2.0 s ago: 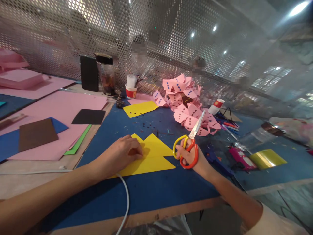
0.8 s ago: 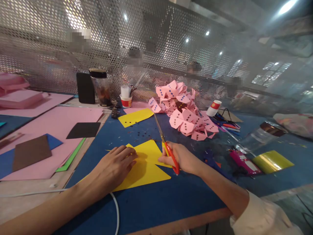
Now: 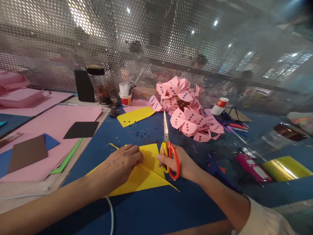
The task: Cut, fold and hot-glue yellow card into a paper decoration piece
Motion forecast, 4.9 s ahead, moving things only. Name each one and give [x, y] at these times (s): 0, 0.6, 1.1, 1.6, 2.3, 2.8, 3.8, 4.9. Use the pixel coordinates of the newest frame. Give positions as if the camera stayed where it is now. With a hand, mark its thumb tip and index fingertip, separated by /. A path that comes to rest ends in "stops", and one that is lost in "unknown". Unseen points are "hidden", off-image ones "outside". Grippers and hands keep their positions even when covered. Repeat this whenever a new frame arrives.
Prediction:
scissors with red and yellow handles: [167, 142] [168, 144] [169, 143] [167, 143] [147, 139] [145, 139] [131, 132] [138, 130]
small folded yellow card piece: [147, 160] [150, 160] [150, 161] [148, 159] [140, 161] [139, 162] [141, 164] [141, 161]
left hand: [135, 159]/[140, 166] [142, 160]/[144, 168] [143, 164]/[144, 171] [155, 211]/[154, 170] outside/[156, 180] outside/[157, 180] [156, 229]/[156, 176] [157, 226]/[154, 173]
right hand: [157, 156]/[163, 160] [157, 154]/[162, 160] [158, 154]/[162, 160] [154, 157]/[161, 157] [132, 148]/[141, 157] [136, 143]/[140, 159] [124, 136]/[130, 152] [130, 132]/[133, 150]

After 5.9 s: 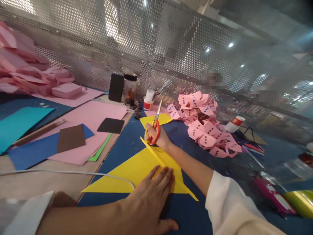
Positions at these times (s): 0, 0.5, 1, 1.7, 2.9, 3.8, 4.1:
scissors with red and yellow handles: [156, 122] [180, 138] [183, 139] stops
small folded yellow card piece: [167, 163] [170, 161] [169, 158] [168, 162] [163, 148] [168, 149] [168, 150]
left hand: [183, 229]/[175, 178] [174, 196]/[178, 179] [166, 177]/[173, 176] [163, 165]/[163, 170] [168, 163]/[167, 167] [164, 149]/[164, 162] [164, 150]/[165, 164]
right hand: [145, 121]/[149, 135] [180, 143]/[183, 140] [178, 178]/[179, 175] [174, 178]/[177, 175] [176, 167]/[181, 160] [177, 168]/[176, 170] [176, 168]/[173, 165]

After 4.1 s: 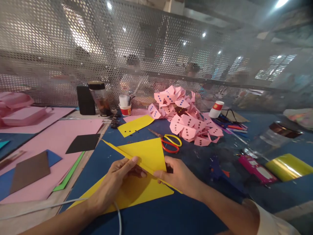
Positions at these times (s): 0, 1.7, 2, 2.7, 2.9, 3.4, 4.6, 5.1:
small folded yellow card piece: [145, 155] [156, 187] [154, 185] [144, 185] [144, 183] [143, 185] [145, 182] [143, 183]
right hand: [154, 173]/[153, 169] [162, 169]/[151, 164] [160, 169]/[152, 166] [159, 173]/[156, 173] [160, 177]/[156, 174] [154, 195]/[156, 183] [149, 194]/[155, 192] [153, 190]/[149, 184]

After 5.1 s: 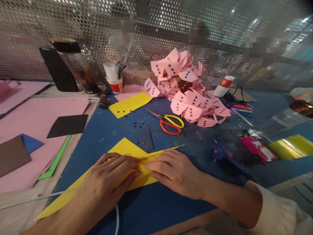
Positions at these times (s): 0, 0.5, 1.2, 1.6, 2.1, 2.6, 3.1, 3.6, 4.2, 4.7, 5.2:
small folded yellow card piece: [142, 168] [143, 164] stops
left hand: [136, 172]/[140, 167] [131, 183]/[143, 171] [124, 184]/[141, 174] [126, 185]/[142, 174] [126, 185]/[143, 174] [127, 186]/[144, 174] [127, 186]/[147, 174] [125, 186]/[143, 174] [133, 185]/[145, 173] [138, 188]/[148, 173] [139, 191]/[145, 175]
right hand: [153, 175]/[148, 169] [154, 173]/[147, 166] [155, 173]/[147, 164] [156, 172]/[147, 164] [157, 172]/[147, 163] [156, 172]/[148, 163] [157, 170]/[149, 164] [157, 168]/[149, 162] [157, 168]/[148, 162] [150, 169]/[150, 164] [150, 169]/[150, 162]

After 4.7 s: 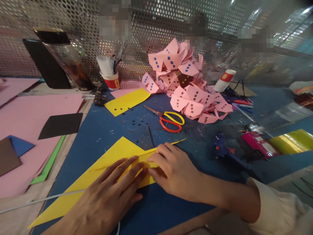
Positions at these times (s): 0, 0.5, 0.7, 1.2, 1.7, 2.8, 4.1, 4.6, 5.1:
left hand: [139, 189]/[148, 173] [140, 191]/[146, 175] [140, 190]/[146, 174] [139, 191]/[145, 176] [136, 187]/[145, 176] [132, 177]/[140, 168] [128, 182]/[139, 178] [130, 186]/[142, 177] [134, 171]/[136, 173]
right hand: [151, 169]/[151, 164] [151, 169]/[150, 162] [153, 169]/[149, 161] [163, 164]/[153, 160] [164, 163]/[156, 160] [152, 171]/[153, 162] [152, 172]/[150, 173] [151, 176]/[149, 178] [153, 171]/[152, 174]

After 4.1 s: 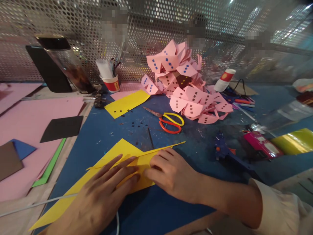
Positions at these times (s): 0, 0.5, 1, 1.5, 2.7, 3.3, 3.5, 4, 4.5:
left hand: [127, 184]/[138, 180] [128, 189]/[141, 179] [132, 173]/[135, 175] [130, 175]/[137, 175] [124, 178]/[138, 174] [129, 174]/[137, 174] stops

